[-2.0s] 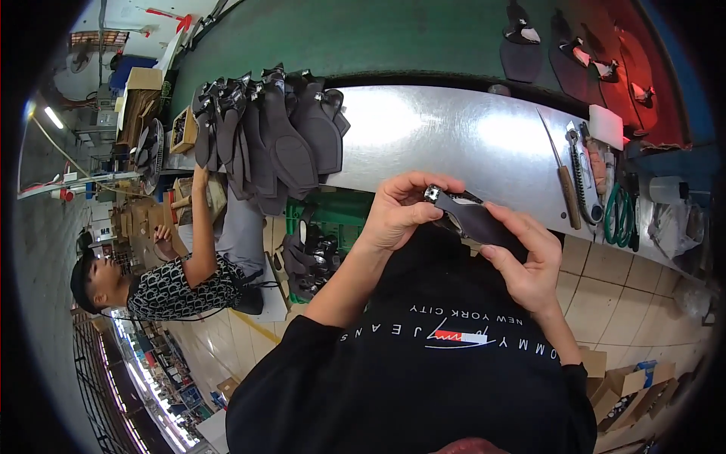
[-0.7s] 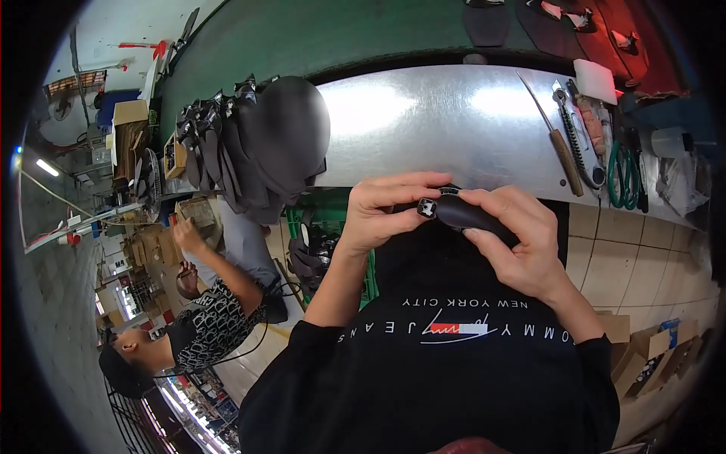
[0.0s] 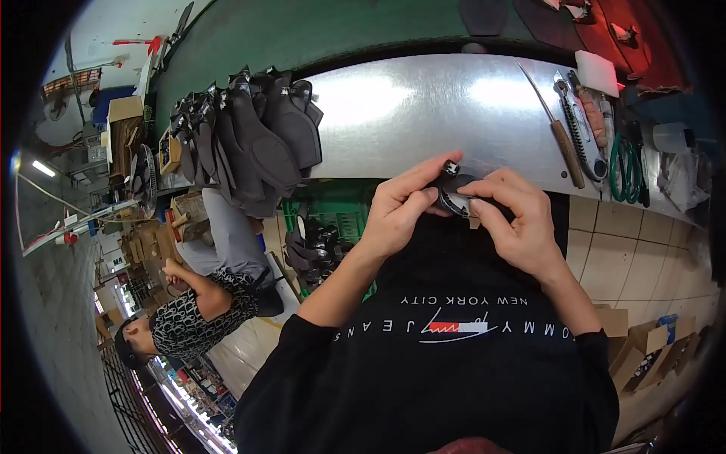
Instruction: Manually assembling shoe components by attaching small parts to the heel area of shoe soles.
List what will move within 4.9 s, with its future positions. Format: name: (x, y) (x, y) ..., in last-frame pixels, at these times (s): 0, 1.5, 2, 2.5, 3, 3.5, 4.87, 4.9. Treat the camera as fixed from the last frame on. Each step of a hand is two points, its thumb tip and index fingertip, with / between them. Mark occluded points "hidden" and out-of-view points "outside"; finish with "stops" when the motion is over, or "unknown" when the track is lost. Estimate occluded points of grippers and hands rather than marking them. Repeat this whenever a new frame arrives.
black shoe sole: (482, 195) (464, 204) (460, 212) (458, 215) (407, 114) (464, 90) (430, 54) (430, 53)
glossy black heel: (451, 182) (427, 201) (430, 218) (427, 221) (358, 179) (413, 173) (412, 182) (411, 181)
wooden-handled awl: (556, 126) (556, 126) (556, 126) (556, 126) (542, 106) (445, 184) (447, 176) (442, 177)
left hand: (430, 194)/(452, 157) (419, 185)/(438, 163) (435, 198)/(451, 196) (440, 201)/(445, 198) (348, 160)/(360, 147) (405, 138)/(410, 144) (359, 124)/(409, 137) (362, 124)/(410, 137)
right hand: (479, 206)/(473, 192) (469, 208)/(476, 194) (466, 213)/(477, 210) (465, 205)/(471, 200) (550, 117)/(552, 94) (456, 191)/(439, 159) (452, 188)/(445, 189) (452, 186)/(445, 187)

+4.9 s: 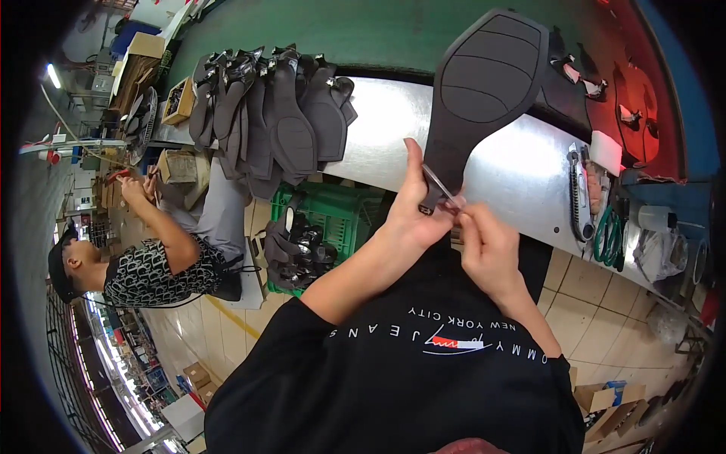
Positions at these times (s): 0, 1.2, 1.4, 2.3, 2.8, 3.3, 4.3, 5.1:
black shoe sole: (476, 96) (314, 136) stops
glossy black heel: (429, 203) (323, 72) stops
black shoe sole: hidden (502, 63) (512, 46) (529, 206) (507, 231) (508, 239) (517, 253) (507, 243)
glossy black heel: hidden (513, 41) (527, 56) (487, 191) (479, 199) (489, 209) (496, 230) (497, 213)
wooden-handled awl: (459, 207) (552, 162) (560, 171) (562, 188) stops
left hand: (401, 138)/(440, 164) (509, 51)/(492, 29) (517, 64)/(505, 49) (467, 192)/(480, 166) (463, 207)/(475, 180) (463, 222)/(480, 192) (456, 231)/(488, 213) (467, 221)/(488, 193)
right hand: (466, 217)/(460, 217) (550, 183)/(553, 163) (548, 185)/(552, 167) (527, 238)/(545, 203) (508, 253)/(519, 214) (510, 257)/(516, 217) (502, 253)/(511, 220) (491, 257)/(499, 243)

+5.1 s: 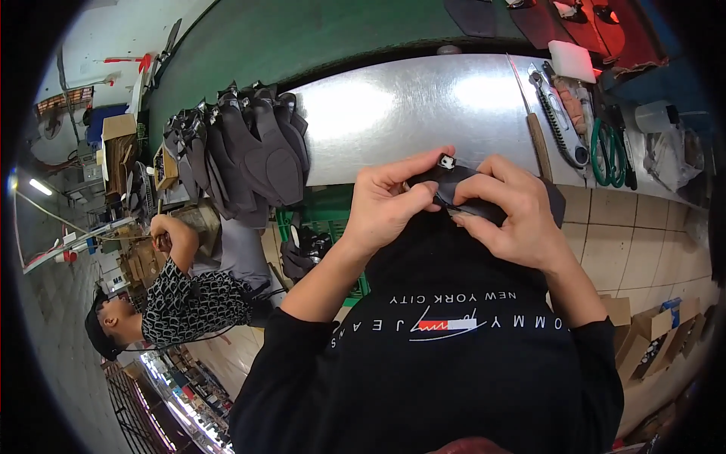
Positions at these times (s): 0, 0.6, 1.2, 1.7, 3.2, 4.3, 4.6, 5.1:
black shoe sole: (485, 197) (470, 196) (462, 204) (466, 209) (436, 85) (452, 126) (299, 103) (326, 92)
glossy black heel: (446, 173) (438, 180) (429, 204) (425, 216) (390, 173) (354, 182) (384, 187) (377, 165)
wooden-handled awl: (531, 118) (531, 118) (531, 118) (531, 118) (439, 182) (425, 190) (442, 178) (414, 219)
left hand: (431, 188)/(444, 151) (422, 181)/(445, 155) (426, 178)/(448, 180) (437, 195)/(443, 188) (394, 135)/(410, 140) (310, 155)/(388, 157) (353, 131)/(386, 143) (339, 118)/(371, 131)
right hand: (469, 219)/(470, 201) (460, 222)/(463, 207) (459, 206)/(474, 204) (464, 206)/(473, 193) (444, 186)/(434, 144) (440, 203)/(430, 196) (449, 189)/(448, 185) (425, 219)/(429, 216)

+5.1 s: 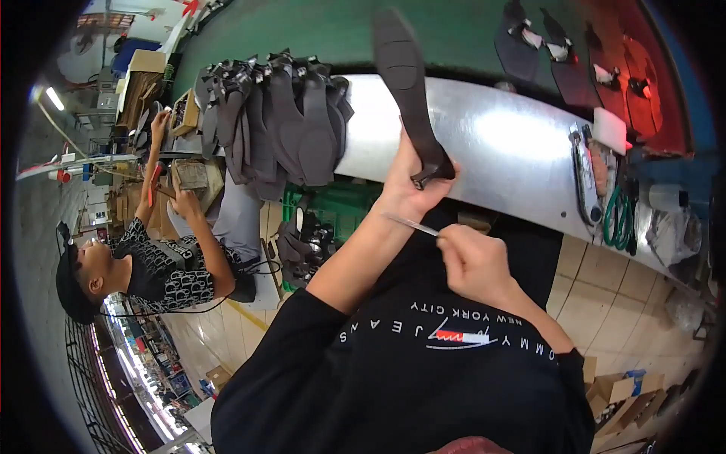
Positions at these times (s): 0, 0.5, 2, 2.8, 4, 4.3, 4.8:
black shoe sole: (406, 91) (343, 145) (356, 114) stops
glossy black heel: (429, 175) hidden (347, 57) stops
black shoe sole: (517, 50) (517, 50) (563, 192) (509, 221) (506, 237) (504, 239) (504, 233)
glossy black heel: (525, 35) (525, 35) (503, 183) (473, 190) (477, 212) (480, 218) (490, 206)
wooden-handled awl: (438, 234) (568, 201) hidden (562, 183) stops
left hand: (395, 118)/(423, 140) (335, 99)/(310, 89) (496, 191)/(510, 170) (466, 200)/(476, 172) (460, 220)/(483, 195) (459, 224)/(488, 202) (467, 213)/(497, 185)
right hand: (452, 237)/(457, 235) (568, 208)/(562, 212) (593, 190)/(580, 153) (516, 248)/(527, 205) (515, 251)/(522, 213) (512, 251)/(518, 216) (510, 240)/(512, 215)

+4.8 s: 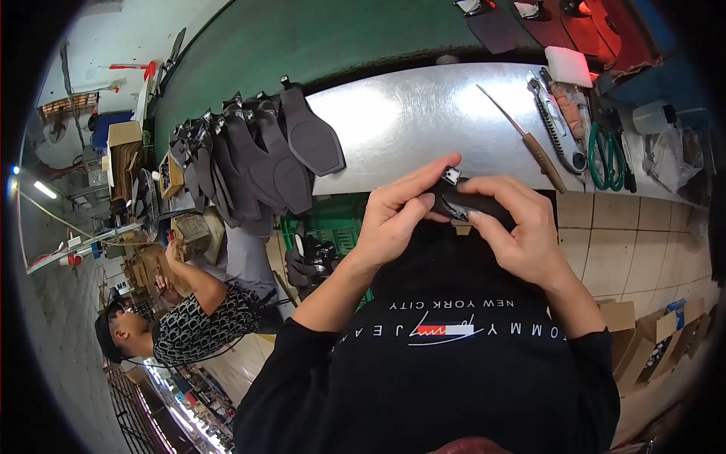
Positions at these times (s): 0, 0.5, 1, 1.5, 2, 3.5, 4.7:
black shoe sole: (482, 207) (477, 198) (475, 207) (473, 203) (464, 212) (437, 95) (488, 159)
glossy black heel: (450, 186) (454, 187) (452, 184) (449, 182) (437, 211) (390, 186) (382, 196)
wooden-handled awl: (525, 137) (525, 137) (525, 137) (525, 137) (525, 137) (437, 205) (430, 196)
left hand: (429, 201)/(450, 162) (438, 203)/(452, 163) (438, 197)/(452, 163) (434, 186)/(450, 154) (439, 200)/(456, 187) (383, 154)/(398, 155) (319, 160)/(401, 164)
right hand: (479, 215)/(472, 190) (476, 213)/(470, 203) (468, 226)/(466, 208) (466, 226)/(467, 210) (469, 214)/(484, 207) (446, 206)/(432, 162) (441, 200)/(432, 196)

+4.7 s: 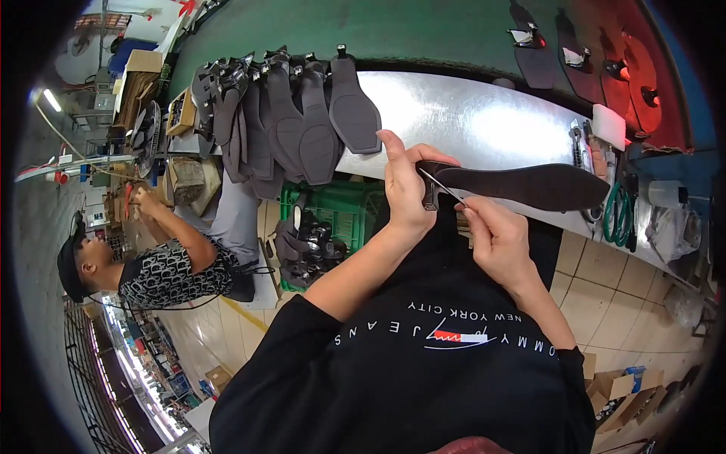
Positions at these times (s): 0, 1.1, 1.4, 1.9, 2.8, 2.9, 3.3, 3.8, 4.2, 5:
black shoe sole: (528, 186) (444, 72) (370, 54) (370, 119) stops
glossy black heel: (430, 191) (433, 176) (331, 129) (338, 97) (350, 53) stops
black shoe sole: (532, 51) (532, 51) (532, 51) (532, 51) (533, 40) (535, 40) (579, 128) (526, 199) (510, 211) (521, 222)
glossy black heel: (526, 36) (526, 36) (526, 36) (526, 36) (526, 38) (528, 36) (569, 91) (474, 175) (470, 177) (488, 194)
wooden-handled awl: (464, 204) (452, 219) (502, 200) (547, 168) (560, 166) (559, 173) stops
left hand: (373, 136)/(448, 166) (406, 118)/(440, 137) (320, 83)/(336, 89) (377, 69)/(360, 47) (531, 58)/(524, 27) (528, 55)/(520, 21) (544, 108)/(542, 84) (460, 177)/(469, 147) (461, 195)/(469, 161) (463, 208)/(482, 177)
right hand: (473, 210)/(466, 204) (449, 236)/(456, 239) (502, 207)/(502, 214) (554, 175)/(549, 176) (573, 170)/(579, 149) (578, 172)/(585, 151) (617, 174)/(605, 154) (514, 228)/(537, 206) (506, 234)/(518, 194) (507, 235)/(515, 194)

